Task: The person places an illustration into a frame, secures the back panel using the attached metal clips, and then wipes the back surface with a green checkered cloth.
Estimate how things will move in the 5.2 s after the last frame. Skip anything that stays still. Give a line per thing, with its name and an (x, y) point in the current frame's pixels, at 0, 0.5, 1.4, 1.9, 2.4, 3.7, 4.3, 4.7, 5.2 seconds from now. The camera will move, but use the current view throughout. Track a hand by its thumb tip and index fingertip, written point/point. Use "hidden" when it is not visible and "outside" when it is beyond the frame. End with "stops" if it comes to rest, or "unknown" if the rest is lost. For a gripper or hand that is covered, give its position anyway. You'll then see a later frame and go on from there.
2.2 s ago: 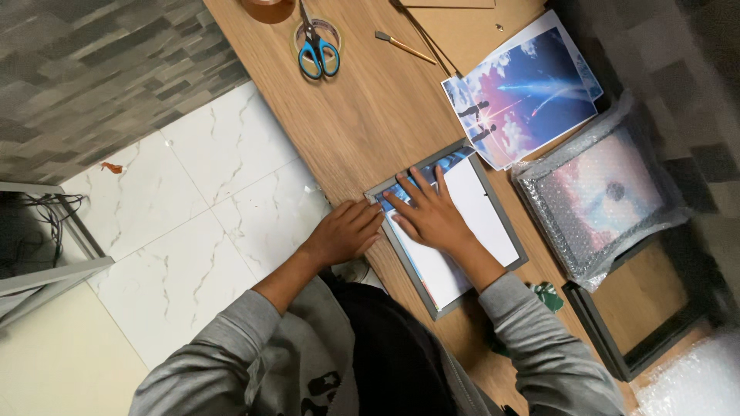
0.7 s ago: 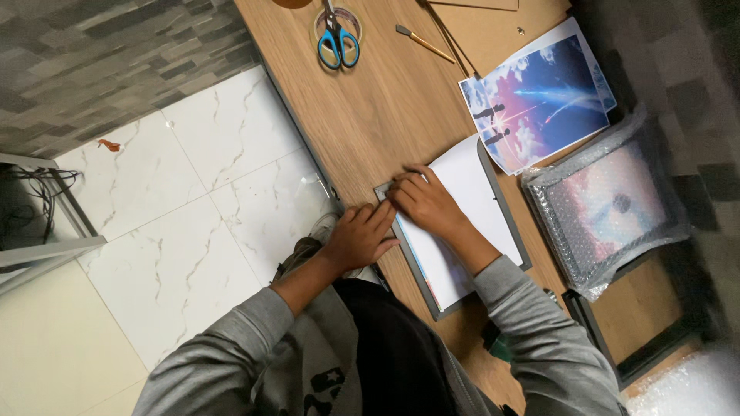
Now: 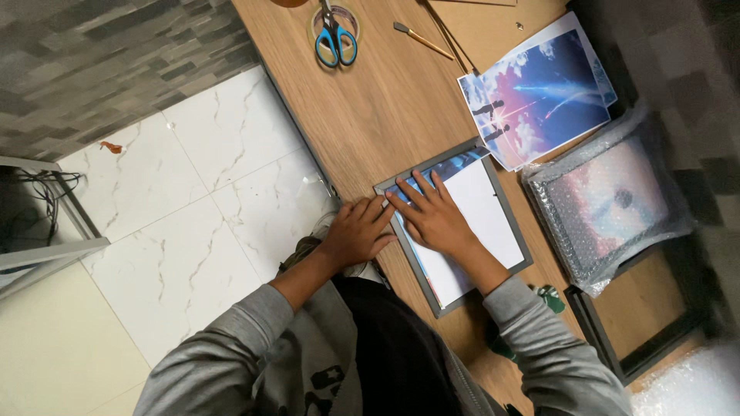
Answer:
illustration sheet with white back and folded blue edge: (457, 226) (457, 227) (462, 224) (467, 215) (474, 214) stops
left hand: (396, 238)/(394, 206) (399, 236)/(394, 209) (381, 225)/(397, 208) (380, 221)/(398, 205) (389, 207)/(396, 204) (399, 197)/(406, 189) (399, 194)/(432, 175) (398, 194)/(444, 167) (397, 192)/(445, 168)
right hand: (404, 214)/(386, 195) (409, 216)/(388, 195) (411, 216)/(394, 196) (414, 211)/(395, 192) (423, 193)/(410, 176) (438, 191)/(433, 172) (447, 174)/(451, 163) (449, 172)/(463, 158) (450, 172)/(477, 151)

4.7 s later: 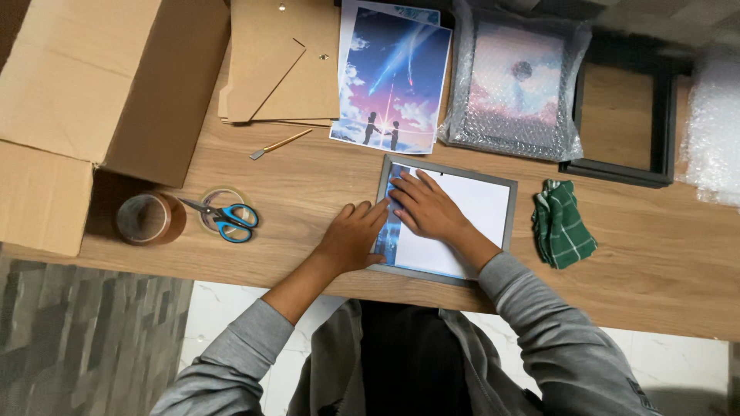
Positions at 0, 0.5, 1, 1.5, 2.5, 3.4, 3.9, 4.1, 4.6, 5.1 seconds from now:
left hand: (379, 261)/(385, 212) (378, 260)/(387, 210) (378, 255)/(388, 204) (379, 254)/(389, 204) (378, 253)/(392, 190) (381, 255)/(389, 182) (377, 254)/(388, 199) (379, 254)/(391, 194) (382, 247)/(402, 180) (383, 258)/(401, 182)
right hand: (392, 212)/(390, 191) (392, 212)/(392, 177) (392, 204)/(393, 173) (392, 200)/(394, 167) (384, 234)/(404, 179) (393, 183)/(420, 141) (395, 169)/(424, 139) (396, 169)/(423, 140) (425, 193)/(444, 167) (460, 211)/(488, 186)

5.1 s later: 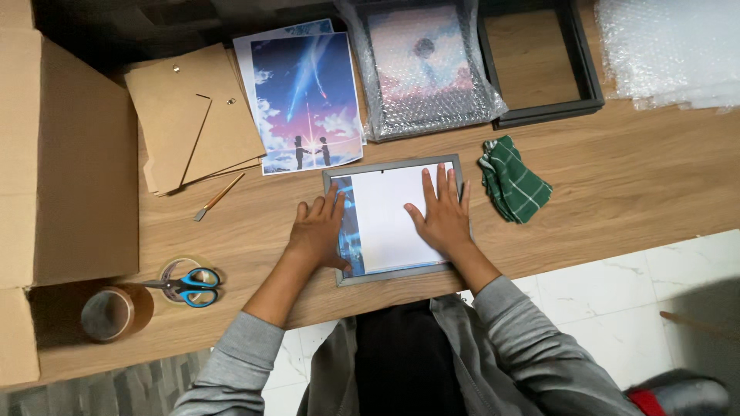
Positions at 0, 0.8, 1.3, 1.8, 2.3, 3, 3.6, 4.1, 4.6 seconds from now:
left hand: (346, 275)/(340, 196) (353, 282)/(351, 196) (343, 252)/(355, 190) (336, 251)/(353, 188) (337, 260)/(352, 189) (351, 279)/(355, 211) (363, 285)/(360, 278) (374, 285)/(369, 276) (385, 286)/(371, 277)
right hand: (406, 204)/(425, 171) (403, 210)/(420, 174) (385, 177)/(383, 171) (386, 174)/(385, 170) (367, 272)/(363, 269) (365, 286)/(365, 280) (380, 284)/(381, 271) (436, 277)/(438, 264) (448, 277)/(451, 265)

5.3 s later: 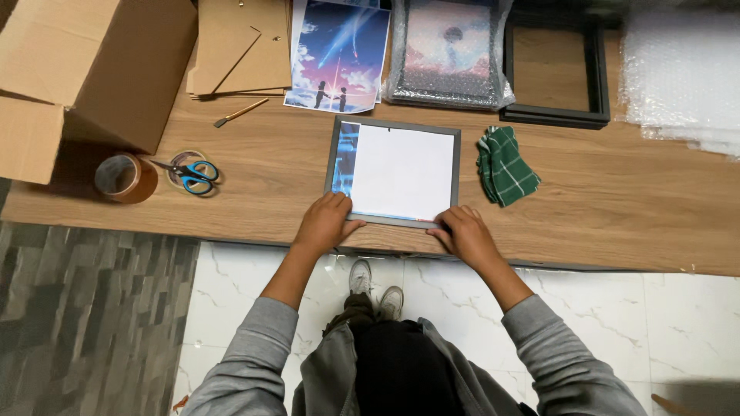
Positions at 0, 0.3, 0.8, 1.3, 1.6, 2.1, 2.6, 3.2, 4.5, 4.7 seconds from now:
left hand: (361, 224)/(347, 213) (356, 196)/(351, 190) (358, 170)/(352, 150) (365, 166)/(349, 139) (368, 171)/(348, 139) (375, 162)/(351, 140) (377, 163)/(353, 140) (373, 158)/(352, 132) (371, 161)/(351, 131) (357, 153)/(345, 129)
right hand: (431, 231)/(437, 221) (421, 215)/(431, 209) (404, 182)/(424, 154) (405, 174)/(428, 147) (408, 175)/(430, 150) (419, 178)/(437, 151) (419, 178)/(439, 153) (389, 154)/(390, 137) (394, 124)/(399, 126) (354, 116)/(358, 117)

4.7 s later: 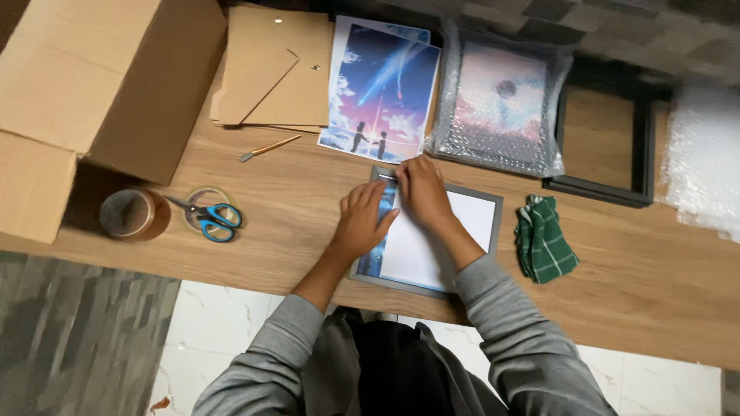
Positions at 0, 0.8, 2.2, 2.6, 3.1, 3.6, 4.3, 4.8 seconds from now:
brown frame back panel with stand: (275, 67) (275, 67) (278, 63) (282, 71) (311, 76) (417, 146) (434, 230) (431, 231)
left hand: (397, 214)/(386, 184) (197, 231)/(195, 229) (254, 96)/(221, 79) (256, 97)/(229, 83) (278, 107)/(256, 96) (372, 180)/(371, 172) (393, 265)/(365, 239) (381, 238)/(379, 215)
right hand: (398, 173)/(402, 173) (210, 221)/(206, 226) (312, 115)/(333, 97) (316, 119)/(336, 101) (353, 124)/(368, 104) (502, 171)/(497, 155) (499, 194)/(490, 186) (492, 192)/(483, 185)

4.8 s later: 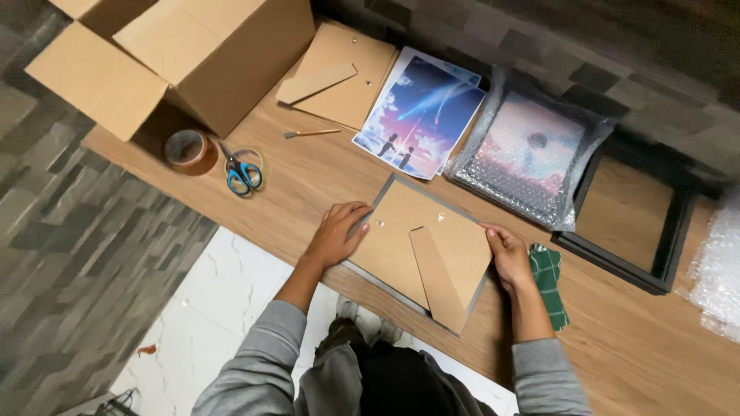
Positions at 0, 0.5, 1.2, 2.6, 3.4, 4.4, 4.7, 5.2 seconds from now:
left hand: (367, 227)/(372, 209) (367, 226)/(377, 212) (368, 228)/(378, 212) (380, 237)/(381, 215) (369, 242)/(384, 211) (350, 264)/(383, 207) (402, 293)/(438, 247) (418, 303)/(456, 267)
right hand: (492, 229)/(485, 221) (492, 229)/(485, 220) (492, 228)/(484, 221) (472, 235)/(482, 229) (470, 232)/(490, 231) (472, 240)/(489, 237) (467, 279)/(479, 254) (465, 282)/(476, 259)

